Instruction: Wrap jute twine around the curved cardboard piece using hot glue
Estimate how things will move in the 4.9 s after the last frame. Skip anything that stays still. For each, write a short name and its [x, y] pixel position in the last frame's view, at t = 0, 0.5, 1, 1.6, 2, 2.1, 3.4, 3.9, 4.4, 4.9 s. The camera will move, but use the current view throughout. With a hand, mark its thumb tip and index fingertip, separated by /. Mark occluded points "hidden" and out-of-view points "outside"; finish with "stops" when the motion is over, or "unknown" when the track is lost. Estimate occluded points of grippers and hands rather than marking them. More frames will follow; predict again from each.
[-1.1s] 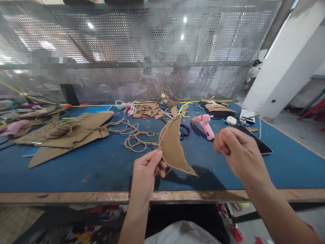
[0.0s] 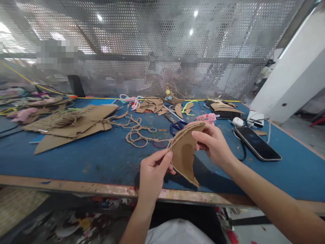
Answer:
crescent-shaped cardboard piece: [183, 154] [183, 153] [184, 155] [185, 157] [186, 159] [186, 159] [191, 155] [196, 165] [199, 175] [180, 135]
left hand: [173, 153]/[176, 150] [172, 155]/[175, 150] [171, 154]/[176, 151] [174, 156]/[178, 153] [174, 158]/[179, 154] [175, 158]/[179, 154] [178, 153]/[182, 150] [179, 152]/[181, 151] [182, 156]/[179, 164] [165, 140]/[160, 145]
right hand: [189, 134]/[186, 132] [192, 131]/[190, 132] [192, 132]/[187, 134] [186, 135]/[186, 136] [183, 138]/[184, 138] [183, 138]/[184, 138] [190, 132]/[190, 133] [178, 149]/[183, 145] [180, 144]/[187, 153] [201, 129]/[206, 129]

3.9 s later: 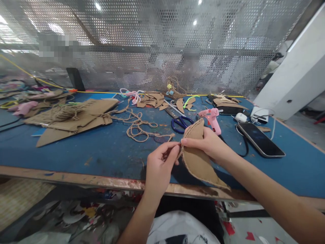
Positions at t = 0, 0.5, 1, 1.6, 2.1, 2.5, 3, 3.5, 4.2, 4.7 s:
crescent-shaped cardboard piece: [197, 160] [200, 170] [181, 130] [175, 106] [178, 108] [178, 109] [176, 107] stops
pink hot glue gun: [212, 117] [212, 117] [212, 117] [209, 127] [206, 135] [206, 134] [210, 130] [217, 123] [218, 121] [214, 125]
loose jute twine strand: [142, 130] [141, 131] [136, 128] [135, 127] stops
left hand: [180, 147]/[182, 146] [183, 150]/[180, 158] [165, 134]/[160, 139] [168, 113]/[163, 115] [171, 118]/[166, 117] [171, 119]/[167, 117] [169, 117]/[164, 116] stops
right hand: [179, 143]/[184, 139] [181, 139]/[188, 148] [202, 124]/[208, 124] [202, 133]/[205, 134] [199, 140]/[206, 143] [200, 139]/[209, 143] [203, 135]/[212, 140] [208, 128]/[213, 132] [210, 127]/[219, 132] [206, 130]/[216, 135]

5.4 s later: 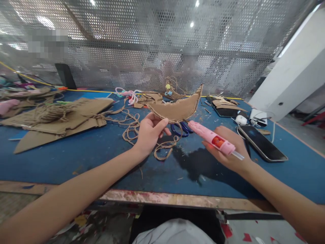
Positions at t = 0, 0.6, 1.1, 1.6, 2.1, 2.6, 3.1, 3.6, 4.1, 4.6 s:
crescent-shaped cardboard piece: [178, 110] [177, 109] [175, 107] [180, 107] [184, 112] [187, 115] [185, 118] stops
pink hot glue gun: [212, 138] [215, 135] [218, 121] [217, 125] stops
left hand: [170, 120]/[166, 118] [170, 119]/[165, 118] [171, 116]/[165, 116] [173, 118]/[166, 112] [177, 120]/[171, 114] [182, 124]/[178, 119] [180, 129]/[176, 122] [181, 130]/[175, 121] [180, 131]/[174, 121] [182, 130]/[172, 117]
right hand: [205, 142]/[211, 145] [207, 140]/[217, 145] [217, 127]/[222, 123] [186, 130]/[188, 131] [198, 123]/[202, 127] [197, 126]/[203, 129] [194, 129]/[198, 132] [192, 132]/[197, 136] [192, 133]/[196, 137] [190, 132]/[199, 137]

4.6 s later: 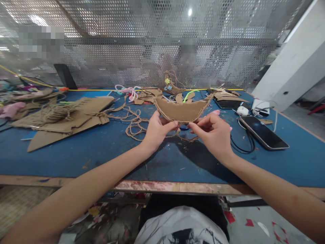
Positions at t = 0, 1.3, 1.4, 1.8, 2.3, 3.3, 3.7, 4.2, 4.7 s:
crescent-shaped cardboard piece: [183, 112] [179, 116] [179, 116] [179, 117] [173, 116] [178, 104] [176, 105] [175, 107] [174, 108]
left hand: [181, 123]/[172, 111] [182, 126]/[168, 110] [181, 127]/[168, 112] [183, 128]/[168, 110] [177, 126]/[163, 108] [183, 127]/[178, 116] [181, 124]/[179, 117] [182, 128]/[180, 120] [184, 131]/[180, 122]
right hand: [190, 124]/[199, 128] [188, 128]/[193, 132] [188, 128]/[193, 132] [188, 128]/[193, 132] [191, 128]/[196, 122] [188, 127]/[190, 127] [188, 128]/[189, 126] [188, 130]/[189, 125] [187, 132]/[188, 129]

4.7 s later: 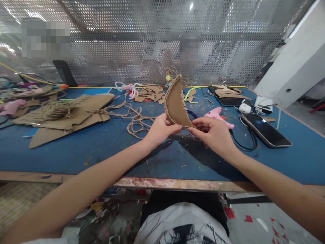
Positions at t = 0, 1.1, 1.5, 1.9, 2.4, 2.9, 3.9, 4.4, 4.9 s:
crescent-shaped cardboard piece: [175, 104] [175, 105] [175, 106] [173, 102] [158, 92] [134, 85] [178, 123] [154, 101] [151, 96]
pink hot glue gun: [217, 115] [217, 115] [217, 115] [217, 115] [217, 115] [217, 115] [217, 115] [215, 116] [209, 118]
loose jute twine strand: [138, 125] [138, 124] [137, 124] [137, 123] [133, 122] [146, 128] [150, 115] [135, 114] [131, 117]
left hand: [185, 128]/[181, 119] [185, 125]/[177, 114] [186, 125]/[175, 112] [186, 125]/[175, 112] [169, 112]/[159, 100] [150, 101]/[141, 92] [170, 131]/[174, 127] [161, 114]/[160, 110] [164, 113]/[158, 104]
right hand: [188, 130]/[189, 127] [188, 132]/[189, 126] [187, 134]/[188, 126] [186, 130]/[188, 126] [191, 131]/[193, 121] [204, 110]/[205, 113] [202, 99]/[201, 90] [215, 123]/[219, 123] unknown

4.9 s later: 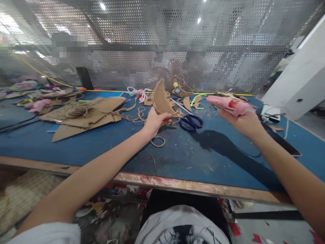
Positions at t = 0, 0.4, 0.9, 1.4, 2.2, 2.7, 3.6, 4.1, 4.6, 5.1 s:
crescent-shaped cardboard piece: [161, 100] [169, 105] [174, 111] [175, 112] [174, 106] [172, 104] [184, 107] [181, 105] [181, 105] [179, 107]
pink hot glue gun: [215, 121] [209, 121] [208, 127] [208, 128] [210, 127] [211, 126] [211, 117] stops
loose jute twine strand: [142, 118] [144, 121] [145, 121] [145, 121] [145, 120] [144, 119] [148, 121] stops
left hand: [172, 116]/[167, 108] [176, 121]/[173, 111] [179, 124]/[177, 117] [179, 124]/[177, 116] [177, 123]/[175, 111] [175, 119]/[173, 110] [184, 126]/[182, 116] [186, 124]/[181, 117] [187, 124]/[183, 118] [188, 124]/[187, 118]

